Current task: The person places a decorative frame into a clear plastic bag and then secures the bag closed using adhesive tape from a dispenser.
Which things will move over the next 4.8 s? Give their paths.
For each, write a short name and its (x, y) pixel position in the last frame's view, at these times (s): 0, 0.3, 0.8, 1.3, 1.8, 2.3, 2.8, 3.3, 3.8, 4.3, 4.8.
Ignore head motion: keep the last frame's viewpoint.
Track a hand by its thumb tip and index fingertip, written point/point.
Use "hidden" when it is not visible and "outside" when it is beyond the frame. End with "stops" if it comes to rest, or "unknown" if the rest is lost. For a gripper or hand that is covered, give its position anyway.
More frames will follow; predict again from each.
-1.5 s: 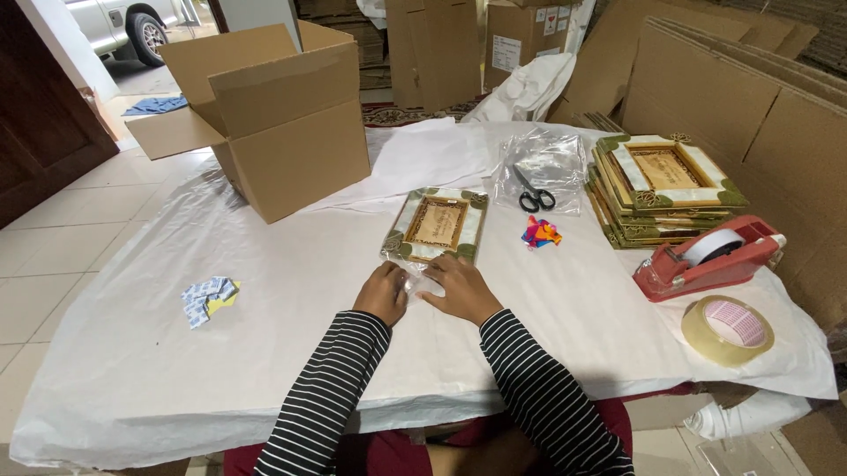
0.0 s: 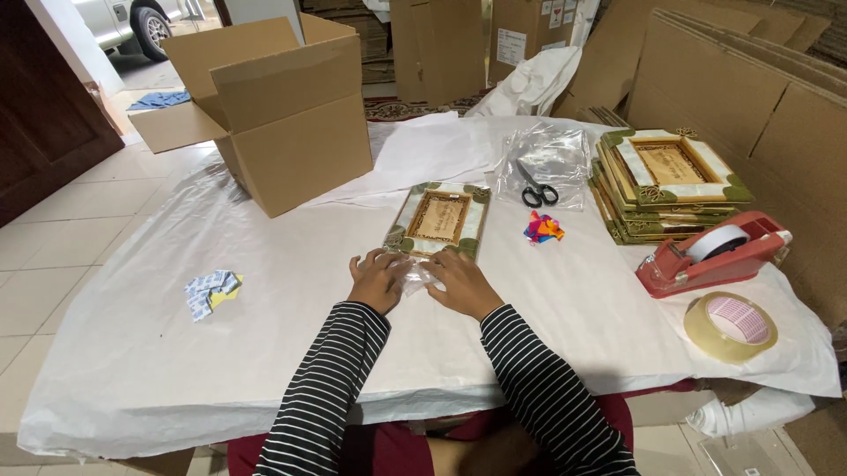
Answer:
decorative green and gold picture frame: (439, 219) (439, 219) (439, 219) (439, 219) (439, 219) (439, 219) (440, 218) (449, 213) (456, 221) (455, 213) (384, 177)
clear plastic bag: (425, 254) (426, 254) (425, 256) (426, 256) (427, 256) (426, 253) (425, 255) (440, 242) (455, 246) (452, 244) (343, 164)
left hand: (394, 287)/(412, 266) (398, 285)/(410, 264) (391, 285)/(396, 270) (391, 280)/(396, 270) (402, 298)/(397, 268) (404, 284)/(406, 276) (402, 279)/(398, 268) (415, 285)/(409, 254) (417, 267)/(424, 243) (417, 239)/(416, 228) (345, 215)/(330, 213)
right hand: (426, 286)/(422, 267) (429, 283)/(423, 267) (433, 287)/(423, 255) (440, 286)/(429, 256) (444, 287)/(436, 259) (448, 268)/(437, 259) (448, 257)/(444, 255) (494, 227)/(491, 235) (513, 219)/(517, 228) (533, 220)/(542, 211) (435, 252)/(457, 226)

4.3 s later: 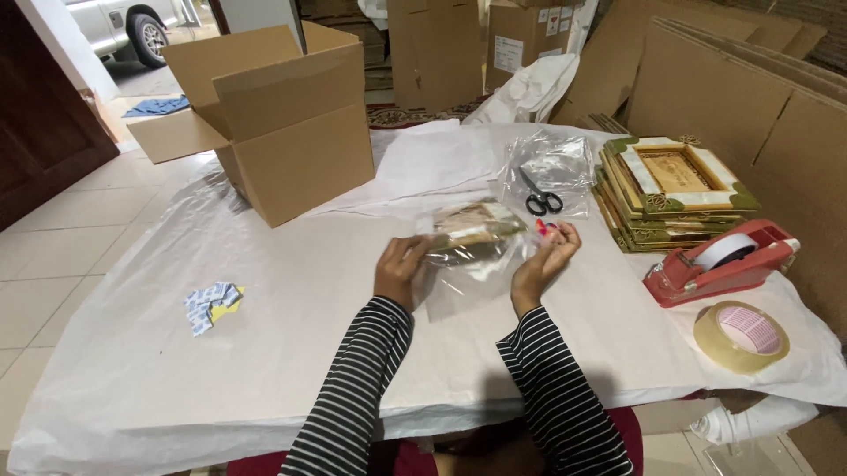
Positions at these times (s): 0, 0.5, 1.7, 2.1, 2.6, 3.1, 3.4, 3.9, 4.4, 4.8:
decorative green and gold picture frame: (474, 227) (399, 191) (461, 212) (463, 234) (459, 265) (454, 281) (446, 288) stops
clear plastic bag: (470, 258) (357, 177) (417, 214) (447, 276) (459, 302) (458, 319) (460, 326) (449, 326) (438, 330) (437, 329)
left hand: (433, 253)/(433, 242) (359, 228)/(343, 227) (450, 269)/(414, 236) (416, 250)/(401, 241) (409, 322)/(424, 286) (428, 360)/(441, 353) (419, 379)/(447, 372) (399, 384)/(420, 366) (476, 420)/(467, 398) (459, 405)/(464, 399)
right hand: (551, 233)/(559, 224) (448, 265)/(469, 238) (511, 234)/(521, 220) (520, 233)/(531, 219) (494, 234)/(506, 222) (481, 260)/(491, 240) (508, 349)/(493, 345) (503, 371)/(491, 358) (485, 385)/(476, 377) (493, 372)/(482, 357)

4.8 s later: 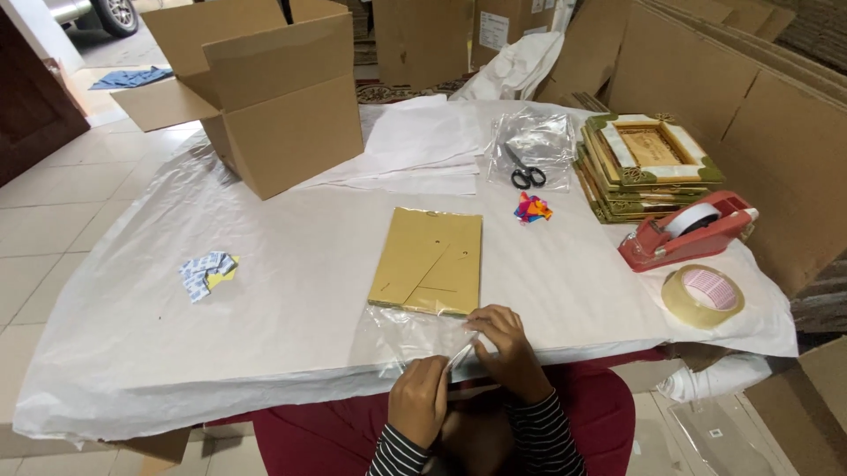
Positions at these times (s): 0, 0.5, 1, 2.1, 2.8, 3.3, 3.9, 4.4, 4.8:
clear plastic bag: (421, 299) (420, 301) (422, 300) (421, 297) (422, 296) (424, 297) (423, 296) (431, 279) (430, 261)
left hand: (442, 370)/(447, 364) (431, 350)/(435, 358) (429, 325)/(423, 327) (422, 313)/(415, 317) (422, 314)/(417, 319) (421, 314)/(416, 314) (422, 321)/(422, 321) (423, 328)/(428, 304) (433, 305)/(428, 278)
right hand: (475, 338)/(465, 325) (475, 323)/(472, 324) (476, 323)/(472, 322) (458, 345)/(458, 326) (430, 370)/(430, 337) (430, 360)/(429, 341) (427, 368)/(419, 356) (423, 350)/(430, 336) (429, 343)/(434, 305)

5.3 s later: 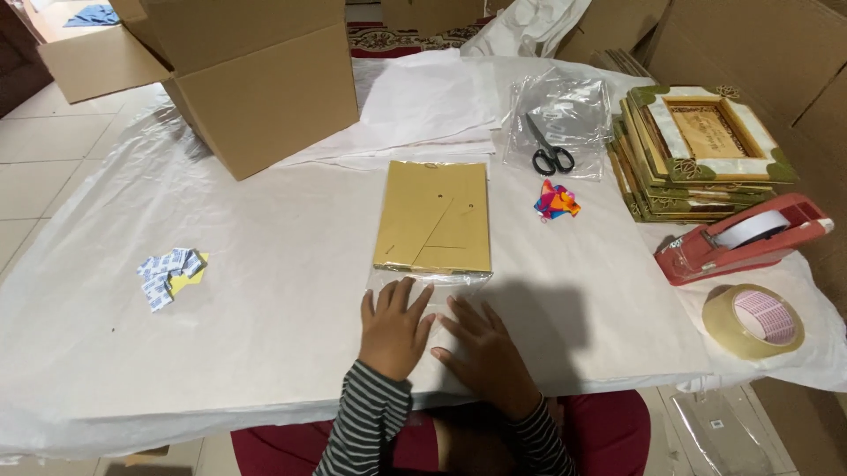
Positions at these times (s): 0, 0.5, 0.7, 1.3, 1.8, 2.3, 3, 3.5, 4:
left hand: (432, 315)/(430, 286) (414, 313)/(407, 272) (388, 315)/(381, 288) (376, 320)/(378, 296) (407, 326)/(385, 288) (371, 291)/(381, 290) (421, 305)/(424, 294) (422, 299)/(417, 303) (421, 302)/(415, 298)
right hand: (435, 353)/(441, 323) (440, 351)/(436, 329) (441, 349)/(436, 328) (431, 321)/(432, 290) (429, 323)/(428, 293) (425, 321)/(424, 293) (456, 331)/(454, 294) (453, 332)/(451, 304) (457, 328)/(444, 305)

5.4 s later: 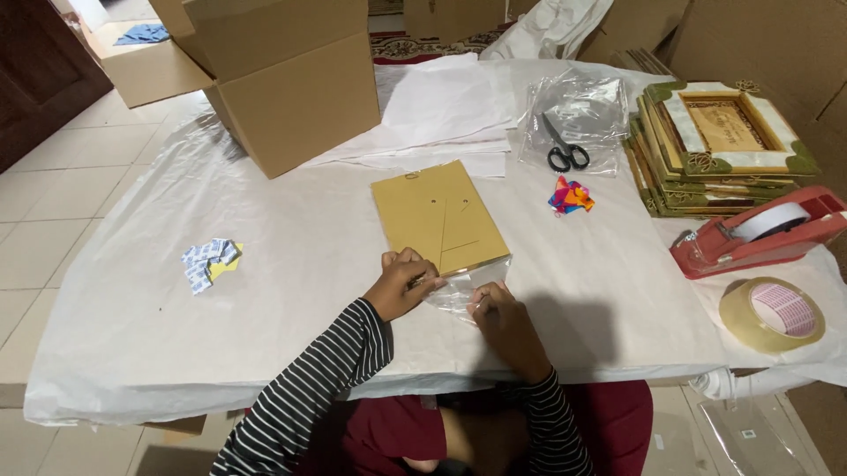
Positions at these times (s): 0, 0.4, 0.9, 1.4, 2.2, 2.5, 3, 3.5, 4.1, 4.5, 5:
left hand: (443, 285)/(432, 287) (444, 285)/(434, 289) (444, 281)/(435, 283) (412, 293)/(418, 292) (415, 293)/(418, 290) (415, 292)/(416, 294) (424, 289)/(418, 290) (433, 283)/(431, 277) (473, 333)/(472, 293) (474, 328)/(471, 289) (482, 317)/(472, 289)
right hand: (471, 305)/(483, 316) (469, 305)/(477, 309) (470, 307)/(476, 307) (472, 308)/(478, 308) (469, 305)/(479, 315) (470, 306)/(477, 314) (468, 304)/(460, 288) (470, 304)/(460, 285) (484, 304)/(485, 308) (493, 333)/(489, 329) (496, 334)/(494, 325)

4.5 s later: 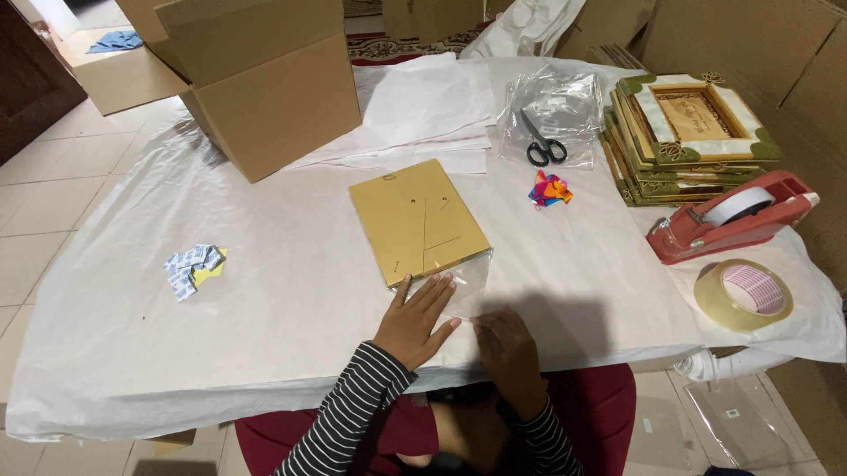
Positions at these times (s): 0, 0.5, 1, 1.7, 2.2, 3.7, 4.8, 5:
right hand: (476, 326)/(472, 321) (479, 326)/(477, 318) (479, 326)/(478, 319) (478, 327)/(479, 319) (479, 326)/(481, 321) (488, 338)/(478, 324) (484, 333)/(477, 324) (480, 329)/(479, 328)

